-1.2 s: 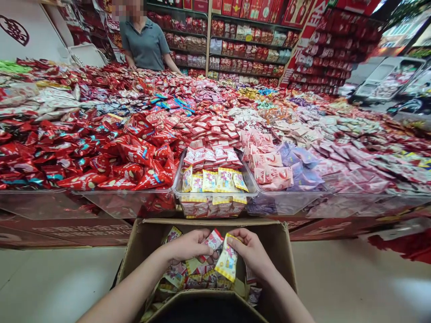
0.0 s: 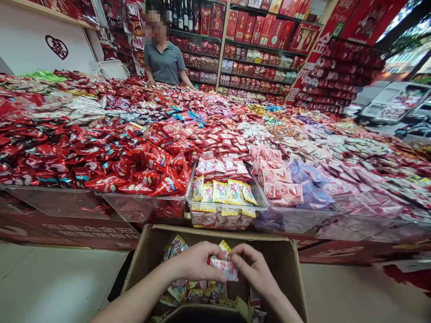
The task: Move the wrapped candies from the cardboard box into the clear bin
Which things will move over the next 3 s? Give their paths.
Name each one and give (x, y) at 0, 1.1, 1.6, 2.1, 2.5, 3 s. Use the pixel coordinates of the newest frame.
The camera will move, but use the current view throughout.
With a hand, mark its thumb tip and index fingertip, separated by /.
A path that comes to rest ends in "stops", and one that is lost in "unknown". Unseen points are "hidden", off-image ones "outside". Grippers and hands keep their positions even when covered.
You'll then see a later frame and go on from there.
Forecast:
yellow-edged candy packet: (225, 249) (239, 221) (206, 192) stops
left hand: (225, 281)/(224, 268) (225, 290)/(225, 274) (220, 289)/(223, 272) stops
right hand: (231, 256)/(230, 258) (241, 229)/(248, 202) (206, 192)/(209, 185) (213, 203)/(201, 186) (211, 205)/(198, 182) (209, 209)/(198, 181)

